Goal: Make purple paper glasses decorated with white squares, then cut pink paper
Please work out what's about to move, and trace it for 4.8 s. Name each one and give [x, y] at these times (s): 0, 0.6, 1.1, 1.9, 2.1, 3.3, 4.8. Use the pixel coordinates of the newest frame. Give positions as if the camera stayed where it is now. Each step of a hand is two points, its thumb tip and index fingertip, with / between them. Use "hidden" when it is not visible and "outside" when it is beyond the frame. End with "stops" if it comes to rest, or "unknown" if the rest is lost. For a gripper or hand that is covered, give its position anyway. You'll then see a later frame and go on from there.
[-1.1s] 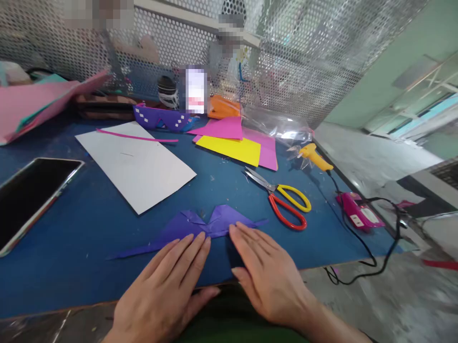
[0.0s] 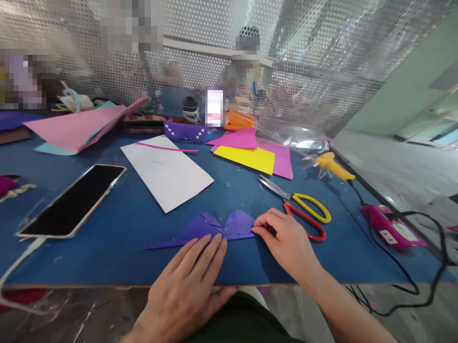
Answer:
white paper sheet: [167, 171] [167, 171] [167, 171] [193, 173] [199, 179] [203, 183] [199, 192]
narrow pink paper strip: [167, 149] [167, 149] [167, 149] [179, 160] [180, 164] [190, 160] [187, 167]
tiny thin white paper strip: [157, 162] [157, 162] hidden hidden hidden [186, 183] [195, 190]
left hand: [235, 282]/[227, 243] [234, 286]/[227, 246] [190, 260]/[201, 242] [219, 206]/[219, 210] [229, 195]/[225, 199] [188, 175]/[179, 180] [197, 187]/[194, 188]
right hand: [254, 224]/[256, 229] [274, 249]/[272, 217] [258, 274]/[251, 233] [252, 205]/[244, 192] [245, 181]/[238, 175] [245, 189]/[240, 177] [233, 205]/[223, 189]

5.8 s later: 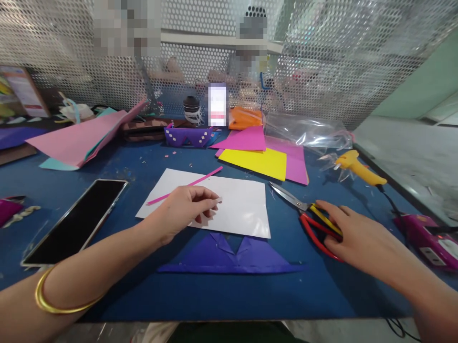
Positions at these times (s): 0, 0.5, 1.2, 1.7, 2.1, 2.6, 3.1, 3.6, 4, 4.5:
red and yellow handled scissors: [313, 215] [306, 216] [274, 215] [268, 219] stops
tiny thin white paper strip: [218, 200] [222, 190] [220, 188] stops
left hand: [221, 199]/[220, 203] [228, 190]/[224, 195] [222, 186]/[222, 191] [226, 192]/[226, 195] [225, 192]/[224, 197] [225, 193]/[225, 198] [227, 194]/[226, 199] [227, 193]/[225, 199] [223, 190]/[221, 189] [223, 191]/[219, 192]
right hand: [327, 229]/[315, 203] [293, 225]/[287, 199] [265, 230]/[259, 201] [262, 229]/[250, 206] [260, 236]/[249, 209] [259, 235]/[249, 213] [258, 234]/[249, 210] [260, 232]/[251, 210] [262, 234]/[255, 203] [262, 233]/[254, 203]

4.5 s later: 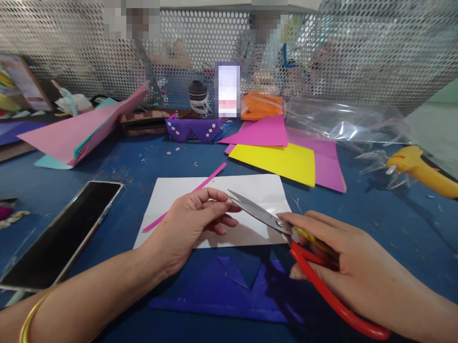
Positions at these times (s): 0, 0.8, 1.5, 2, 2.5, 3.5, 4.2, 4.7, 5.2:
left hand: [236, 202]/[230, 203] [235, 207]/[233, 206] [235, 205]/[234, 206] [236, 206]/[235, 209] [237, 204]/[235, 206] [236, 201]/[234, 193] [235, 203]/[236, 198] [235, 203]/[236, 203] [237, 205]/[238, 212]
right hand: [287, 261]/[275, 216] [290, 258]/[271, 224] [294, 251]/[272, 224] [288, 258]/[273, 229] [289, 254]/[278, 221] [288, 260]/[272, 225] [288, 260]/[273, 234] [286, 259]/[272, 227] [284, 264]/[273, 225]

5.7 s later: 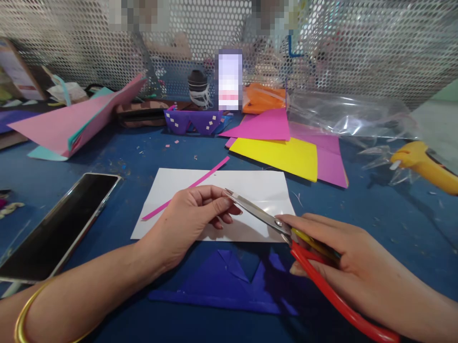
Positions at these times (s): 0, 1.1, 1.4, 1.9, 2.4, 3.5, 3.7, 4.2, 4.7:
left hand: [239, 199]/[238, 206] [240, 198]/[237, 203] [235, 193]/[233, 191] [232, 193]/[227, 188] [235, 195]/[230, 191] [236, 197]/[239, 203] [238, 197]/[239, 201] [237, 200]/[239, 206] [239, 197]/[239, 202]
right hand: [287, 259]/[277, 239] [288, 250]/[276, 217] [289, 257]/[277, 216] [288, 256]/[274, 220] [285, 259]/[271, 228] [289, 259]/[274, 227] [287, 257]/[273, 228] [287, 256]/[272, 226] [291, 252]/[278, 218]

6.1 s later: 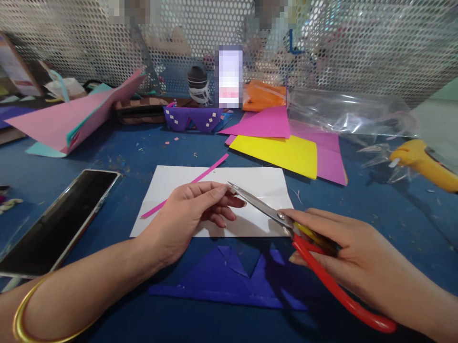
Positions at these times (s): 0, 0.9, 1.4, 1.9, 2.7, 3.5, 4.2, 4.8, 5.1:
purple folded paper glasses: [239, 283] [239, 283] [239, 283] [239, 283] [239, 283] [239, 283] [253, 279] [245, 267] [244, 272]
red and yellow handled scissors: [299, 235] [298, 236] [298, 238] [298, 238] [336, 199] [371, 236] [386, 249] stops
left hand: [234, 187]/[240, 195] [236, 194]/[237, 202] [236, 195]/[237, 203] [237, 194]/[238, 201] [231, 189]/[230, 199] [205, 191]/[210, 190] [238, 330]/[246, 268] outside/[268, 302] [256, 335]/[265, 304]
right hand: [289, 250]/[273, 219] [287, 254]/[274, 217] [290, 254]/[275, 220] [294, 251]/[275, 220] [331, 206]/[322, 181] [377, 246]/[368, 215] outside/[288, 306] [312, 324]/[285, 292] [328, 327]/[308, 302]

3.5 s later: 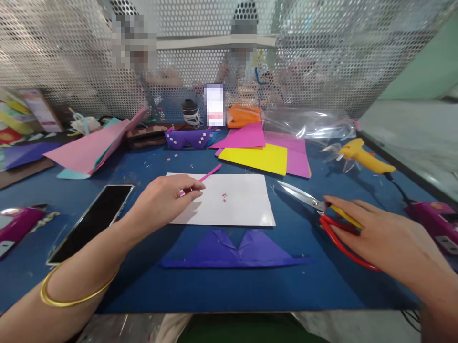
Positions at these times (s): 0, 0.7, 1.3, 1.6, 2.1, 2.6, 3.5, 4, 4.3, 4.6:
purple folded paper glasses: [236, 253] [240, 253] [235, 247] [234, 249] [254, 301] [265, 258] [258, 245] [256, 243] [255, 240] [256, 239]
left hand: [200, 190]/[204, 191] [228, 280]/[232, 241] [246, 292]/[250, 264] [240, 282]/[247, 263] [228, 304]/[248, 299] [259, 309]/[271, 306] [253, 304]/[264, 306] [253, 291]/[260, 294] [252, 284]/[254, 289] [253, 282]/[253, 290]
right hand: [330, 219]/[324, 198] [277, 288]/[262, 261] [282, 275]/[264, 258] [290, 273]/[279, 261] [308, 334]/[296, 320] [291, 313]/[282, 310] [280, 294]/[274, 298] [276, 285]/[272, 292] [276, 281]/[276, 288] [275, 281]/[277, 287]

